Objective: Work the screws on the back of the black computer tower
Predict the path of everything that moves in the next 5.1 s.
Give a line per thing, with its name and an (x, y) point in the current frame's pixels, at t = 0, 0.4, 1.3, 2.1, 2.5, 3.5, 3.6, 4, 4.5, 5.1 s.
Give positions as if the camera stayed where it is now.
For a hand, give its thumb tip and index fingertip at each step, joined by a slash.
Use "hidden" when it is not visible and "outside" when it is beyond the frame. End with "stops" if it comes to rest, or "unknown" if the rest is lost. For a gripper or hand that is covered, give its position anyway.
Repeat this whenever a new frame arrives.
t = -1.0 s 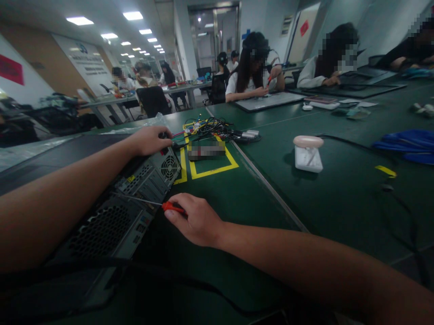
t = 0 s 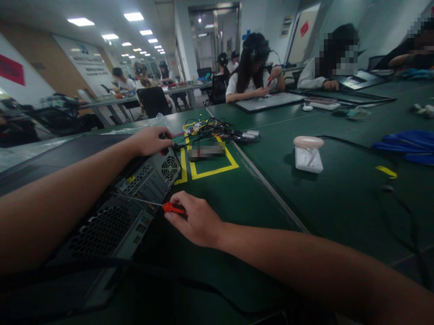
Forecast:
left hand: (171, 142)/(172, 140) (171, 143)/(171, 140) (172, 142)/(172, 137) (174, 146)/(165, 138) (174, 149)/(169, 139) (179, 149)/(172, 138) (180, 149)/(172, 137) (176, 137)/(165, 135) unknown

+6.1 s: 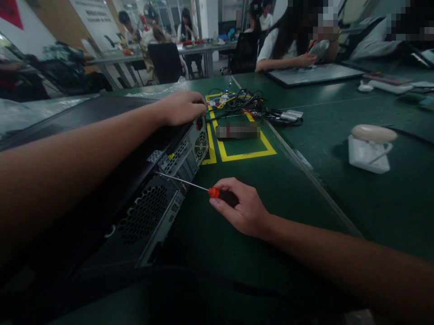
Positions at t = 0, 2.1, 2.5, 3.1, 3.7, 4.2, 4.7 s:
orange and black screwdriver: (212, 191) (222, 166) (227, 174) (227, 175) (229, 164) (232, 166) (237, 171)
black computer tower: (112, 181) (132, 169) (130, 171) (126, 174) (115, 177) stops
left hand: (205, 109)/(205, 110) (202, 108)/(196, 107) unknown
right hand: (212, 201)/(213, 193) (220, 174)/(225, 172) (223, 182)/(229, 181) (222, 183)/(228, 179) (226, 167)/(234, 164) (231, 173)/(236, 167) (230, 176)/(236, 173)

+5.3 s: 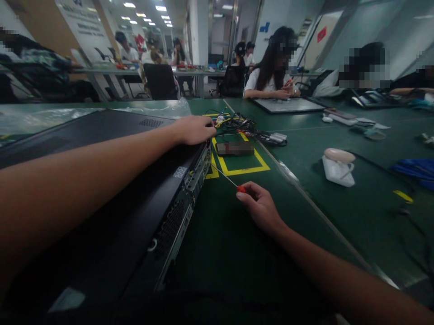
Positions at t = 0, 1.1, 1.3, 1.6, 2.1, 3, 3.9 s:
black computer tower: (119, 194) (113, 189) (110, 188) (115, 190) (124, 195) (113, 190) (121, 184)
right hand: (235, 191)/(236, 193) (241, 192)/(241, 194) (238, 189)/(241, 193) (233, 190)/(238, 192) (242, 195)/(243, 197) (229, 193)/(233, 193) (229, 208)/(238, 204)

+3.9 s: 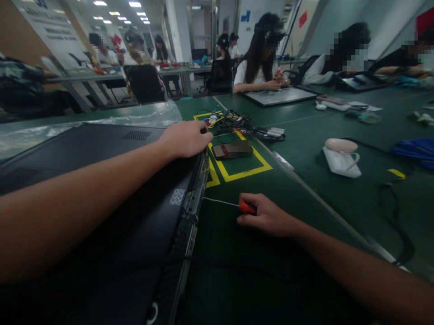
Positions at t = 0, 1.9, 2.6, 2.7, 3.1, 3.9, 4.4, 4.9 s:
orange and black screwdriver: (241, 207) (252, 206) (247, 214) (246, 214) (242, 216) (235, 215) (234, 215) (235, 200)
black computer tower: (112, 212) (101, 226) (96, 218) (95, 218) (84, 226) (95, 221) (94, 224) (94, 217)
right hand: (236, 222)/(245, 215) (261, 213)/(257, 209) (252, 223)/(251, 215) (252, 225)/(251, 216) (249, 225)/(247, 218) (241, 224)/(240, 218) (241, 226)/(238, 212) (240, 207)/(237, 201)

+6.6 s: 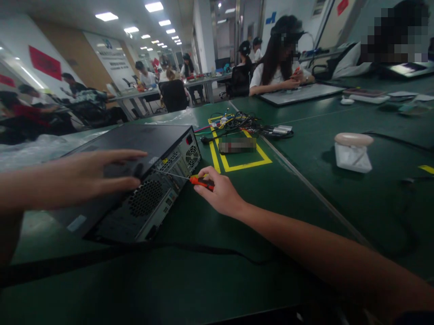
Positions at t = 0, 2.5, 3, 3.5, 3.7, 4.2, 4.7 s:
orange and black screwdriver: (193, 180) (192, 185) (201, 191) stops
right hand: (195, 187)/(197, 179) (195, 191)/(194, 186) (200, 196)/(201, 192) (198, 199)/(202, 195) (199, 200)/(204, 194) stops

